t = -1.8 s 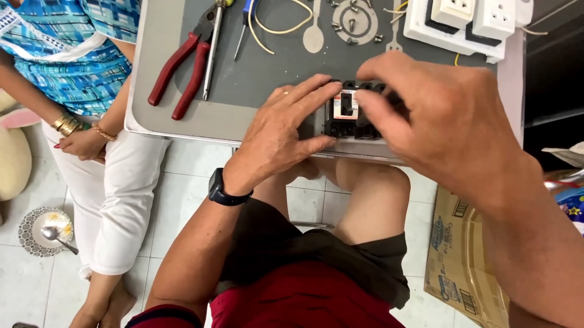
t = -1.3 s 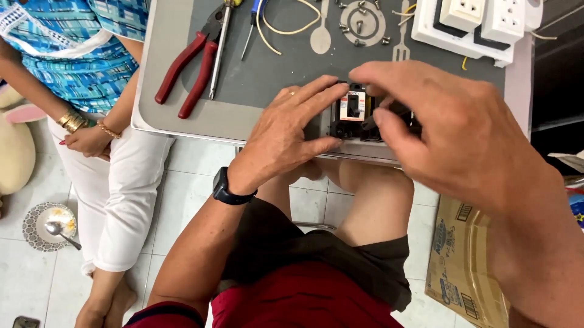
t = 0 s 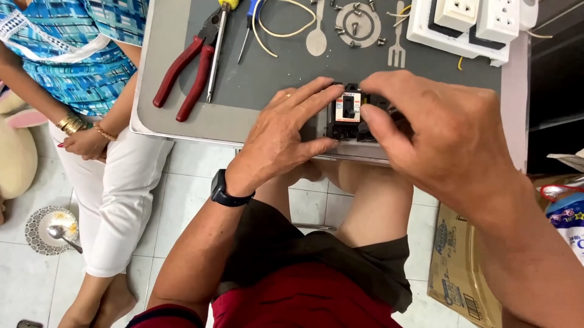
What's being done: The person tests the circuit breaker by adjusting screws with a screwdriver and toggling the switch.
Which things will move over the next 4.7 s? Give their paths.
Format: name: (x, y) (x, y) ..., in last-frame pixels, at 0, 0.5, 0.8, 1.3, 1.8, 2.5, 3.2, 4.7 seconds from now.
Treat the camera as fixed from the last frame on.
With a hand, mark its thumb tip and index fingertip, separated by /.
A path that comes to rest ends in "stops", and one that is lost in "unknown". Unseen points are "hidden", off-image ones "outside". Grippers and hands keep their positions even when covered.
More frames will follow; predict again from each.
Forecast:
black precision screwdriver with blue cap: (391, 111) (389, 115) (382, 119) (370, 125) hidden hidden hidden hidden
right hand: (375, 106)/(371, 84) (381, 111)/(359, 85) (373, 97)/(362, 75) (388, 135)/(342, 91) (368, 113)/(364, 86) (380, 113)/(358, 70) (380, 105)/(349, 79) (362, 115)/(343, 85)

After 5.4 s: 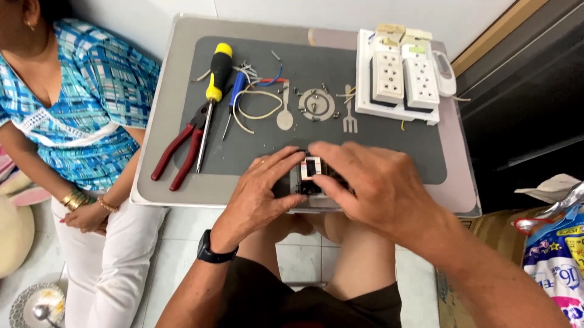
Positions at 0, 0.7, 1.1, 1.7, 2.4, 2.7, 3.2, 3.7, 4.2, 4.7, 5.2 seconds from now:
black precision screwdriver with blue cap: hidden (326, 183) (337, 177) (383, 123) (333, 97) (333, 97) (355, 101) (405, 171) (389, 181) (359, 185) (351, 184)
small metal screw: (314, 107) (314, 107) (314, 107) (314, 107) (314, 107) (312, 106) (317, 110) (350, 178) hidden hidden hidden
right hand: (326, 175)/(316, 151) (336, 176)/(310, 148) (333, 175)/(323, 151) (370, 117)/(375, 82) (334, 86)/(330, 68) (334, 86)/(332, 68) (356, 87)/(363, 91) (407, 158)/(411, 128) (375, 179)/(373, 148) (366, 185)/(356, 159) (366, 181)/(351, 155)

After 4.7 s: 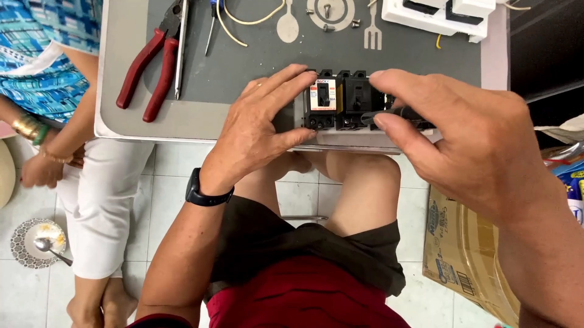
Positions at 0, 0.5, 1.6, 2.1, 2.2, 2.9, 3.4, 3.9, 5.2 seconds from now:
black precision screwdriver with blue cap: (381, 117) (371, 116) (366, 112) (389, 99) (388, 98) (386, 92) (379, 94) (382, 100) (373, 105)
right hand: (390, 118)/(381, 80) (391, 113)/(374, 73) (384, 99)/(351, 54) (371, 89)/(353, 68) (357, 87)/(342, 52) (378, 81)/(379, 28) (371, 58)/(369, 43) (379, 72)/(363, 66) (379, 99)/(340, 69)

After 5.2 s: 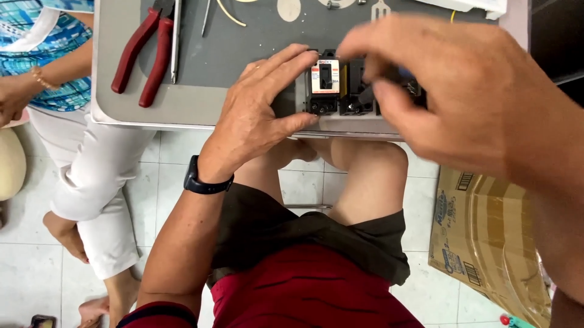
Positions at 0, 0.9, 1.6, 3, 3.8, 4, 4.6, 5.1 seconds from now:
black precision screwdriver with blue cap: (381, 86) (381, 84) (393, 79) (385, 84) (396, 67) (380, 77) (382, 78) (386, 74)
right hand: (388, 79)/(345, 46) (386, 80)/(343, 31) (366, 83)/(365, 32) (386, 70)/(355, 35) (372, 49)/(403, 70) (374, 68)/(365, 63) (388, 75)/(366, 42) (379, 63)/(364, 51)

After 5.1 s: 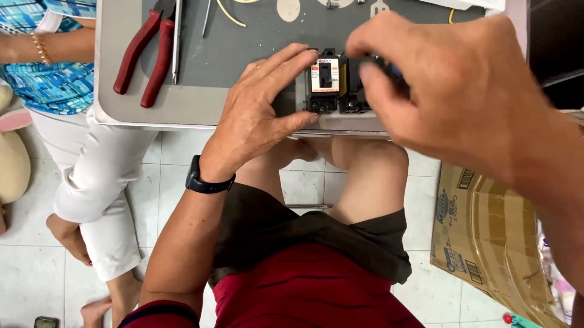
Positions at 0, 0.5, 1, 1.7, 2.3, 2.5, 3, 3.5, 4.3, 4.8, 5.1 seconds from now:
black precision screwdriver with blue cap: (385, 73) (388, 72) (376, 81) (383, 80) (391, 78) (399, 76) (395, 83) (379, 98) (397, 91) (405, 84) (401, 84)
right hand: (379, 61)/(363, 50) (381, 58)/(373, 54) (388, 71)/(357, 46) (385, 65)/(353, 27) (369, 93)/(358, 25) (387, 54)/(363, 41) (392, 72)/(376, 43) (403, 100)/(352, 65) (403, 87)/(373, 58) (406, 76)/(388, 41) (405, 74)/(386, 45)

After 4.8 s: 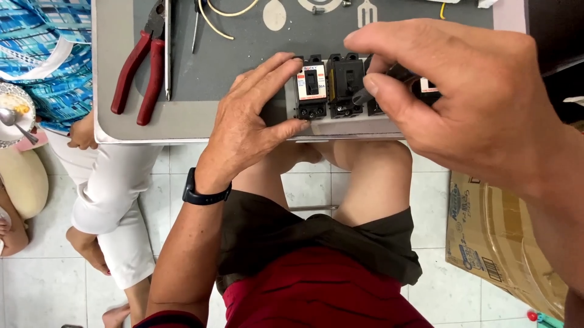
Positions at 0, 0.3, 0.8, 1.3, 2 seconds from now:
black precision screwdriver with blue cap: (381, 82) (378, 83) (379, 86) (376, 88) (374, 92)
right hand: (383, 74)/(359, 41) (383, 72)/(358, 46) (382, 79)/(354, 55) (381, 80)/(353, 58) (379, 84)/(351, 62)

